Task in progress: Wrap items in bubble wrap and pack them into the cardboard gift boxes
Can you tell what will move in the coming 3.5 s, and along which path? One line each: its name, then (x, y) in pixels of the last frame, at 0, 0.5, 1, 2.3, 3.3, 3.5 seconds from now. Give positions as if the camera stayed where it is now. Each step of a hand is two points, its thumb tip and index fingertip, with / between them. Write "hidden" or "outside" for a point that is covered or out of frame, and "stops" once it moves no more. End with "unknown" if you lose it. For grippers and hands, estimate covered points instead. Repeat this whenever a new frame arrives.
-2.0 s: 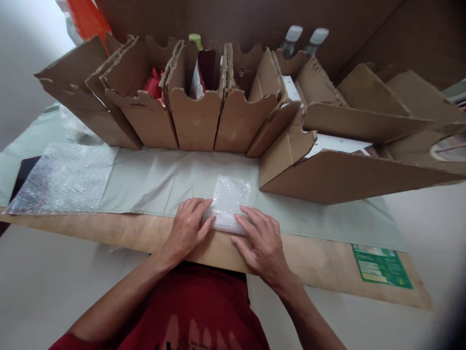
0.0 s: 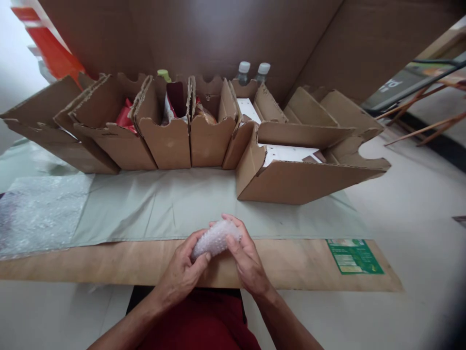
bubble wrap sheet: (216, 239) (242, 246) (381, 145) (337, 167) (301, 184) (256, 180)
cardboard gift box with white carton: (302, 165) (302, 165) (305, 166) (291, 175) (274, 189) (224, 190)
left hand: (208, 253)/(212, 235) (221, 250)/(232, 226) (274, 171)/(283, 170) (261, 206)/(240, 168) (201, 234)/(178, 180) (179, 229)/(165, 188)
right hand: (230, 234)/(223, 217) (260, 249)/(251, 241) (390, 143)/(400, 135) (326, 194)/(320, 186) (278, 221)/(281, 195) (253, 227)/(255, 199)

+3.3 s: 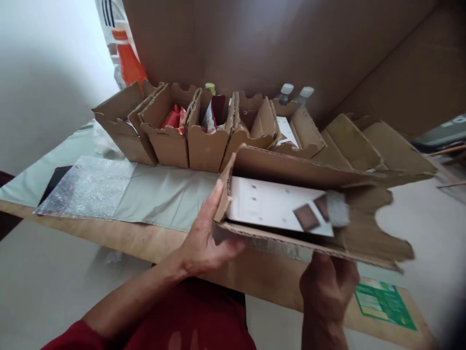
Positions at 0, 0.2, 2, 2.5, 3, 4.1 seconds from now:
bubble wrap sheet: (337, 209) (290, 197) hidden hidden hidden (374, 282)
cardboard gift box with white carton: (302, 209) (252, 200) hidden hidden (379, 240) (410, 261)
left hand: (235, 233)/(215, 183) (216, 225)/(203, 188) outside/(353, 287) (291, 262)/(298, 227) (275, 239)/(286, 228) (288, 225)/(280, 196)
right hand: (305, 239)/(310, 216) (279, 240)/(282, 214) unknown

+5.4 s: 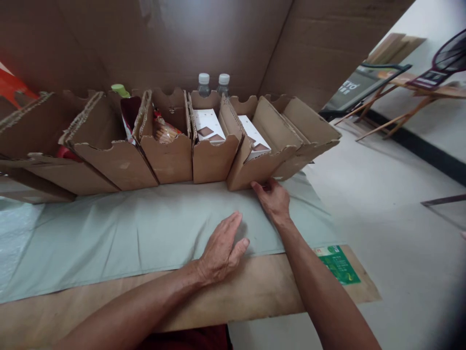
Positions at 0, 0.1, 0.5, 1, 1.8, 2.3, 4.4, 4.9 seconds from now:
bubble wrap sheet: (15, 241) (15, 241) (15, 241) (15, 241) (15, 241) (15, 241) (0, 245) (145, 250)
cardboard gift box with white carton: (258, 146) (258, 146) (223, 120) stops
cardboard gift box with white carton: (213, 139) (213, 139) (213, 139) (207, 137) (253, 235) (252, 229) (248, 177) (248, 177)
left hand: (245, 241)/(242, 216) (245, 241)/(243, 217) (246, 244)/(245, 220) (211, 334)/(221, 301) (162, 263)/(147, 223) (184, 258)/(180, 219) outside (161, 296)/(158, 275)
right hand: (252, 182)/(258, 188) (252, 181)/(258, 187) (256, 185)/(256, 188) (212, 153)/(208, 143) (338, 321)/(365, 287) (274, 288)/(283, 254) (184, 252)/(190, 242) (181, 256)/(179, 247)

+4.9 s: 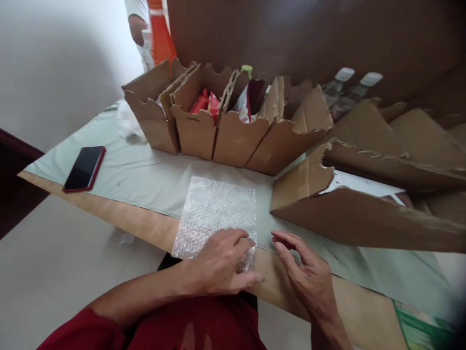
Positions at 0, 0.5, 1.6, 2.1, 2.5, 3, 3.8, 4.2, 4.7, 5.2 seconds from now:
bubble wrap sheet: (217, 220) (225, 227) (229, 209) (227, 203) (226, 204) (229, 223) (223, 214) (222, 211) (227, 213) (225, 214)
left hand: (256, 265)/(251, 247) (215, 219)/(221, 201) (195, 214)/(197, 210) (196, 195)/(198, 190) (195, 195)/(195, 183) (196, 194)/(203, 191) (211, 182)/(225, 170) (220, 180)/(235, 171) (196, 244)/(218, 234) (204, 235)/(216, 232)
right hand: (277, 242)/(272, 234) (232, 230)/(229, 211) (252, 241)/(256, 215) (253, 211)/(253, 201) (252, 211)/(254, 196) (252, 230)/(254, 215) (238, 224)/(236, 217) (235, 230)/(233, 209) (237, 229)/(228, 224) (246, 241)/(247, 220)

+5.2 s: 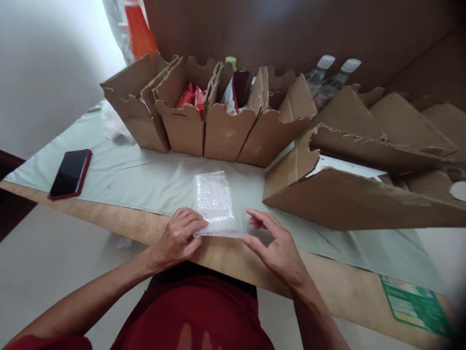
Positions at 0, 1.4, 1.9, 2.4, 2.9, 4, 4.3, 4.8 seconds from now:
bubble wrap sheet: (216, 206) (217, 203) (219, 202) (218, 198) (217, 210) (236, 234) (250, 248) outside
left hand: (198, 230)/(210, 226) (201, 225)/(212, 218) (204, 214)/(210, 208) (205, 202)/(209, 195) (215, 213)/(214, 201) (237, 248)/(238, 243) (245, 261)/(248, 253) (261, 203)/(251, 198)
right hand: (239, 233)/(240, 212) (229, 222)/(227, 210) (223, 219)/(219, 217) (221, 218)/(217, 207) (225, 215)/(219, 209) (245, 243)/(249, 202) (261, 262)/(253, 236) outside

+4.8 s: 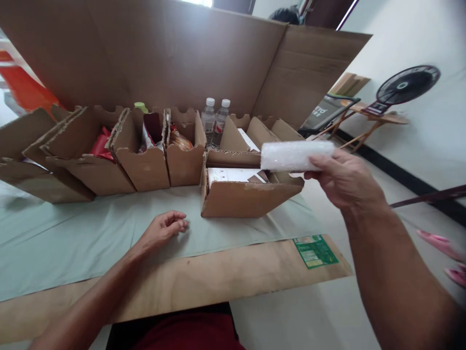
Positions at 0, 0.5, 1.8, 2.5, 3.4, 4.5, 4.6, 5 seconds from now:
bubble wrap sheet: (296, 156) (281, 170) (269, 177) (262, 186) (272, 166) (262, 213) (267, 215) (256, 209)
cardboard gift box with white carton: (244, 186) (244, 186) (244, 186) (231, 195) (249, 175) (241, 199) (248, 195) (242, 187)
left hand: (187, 219)/(184, 216) (184, 220)/(182, 217) (185, 223)/(184, 215) (201, 232)/(183, 195) (192, 224)/(164, 176) (228, 256)/(215, 214) (233, 256)/(222, 214) (224, 237)/(217, 206)
right hand: (298, 159)/(300, 157) (284, 167)/(293, 167) (316, 160)/(309, 161) (257, 215)/(259, 204) (264, 196)/(266, 180) unknown

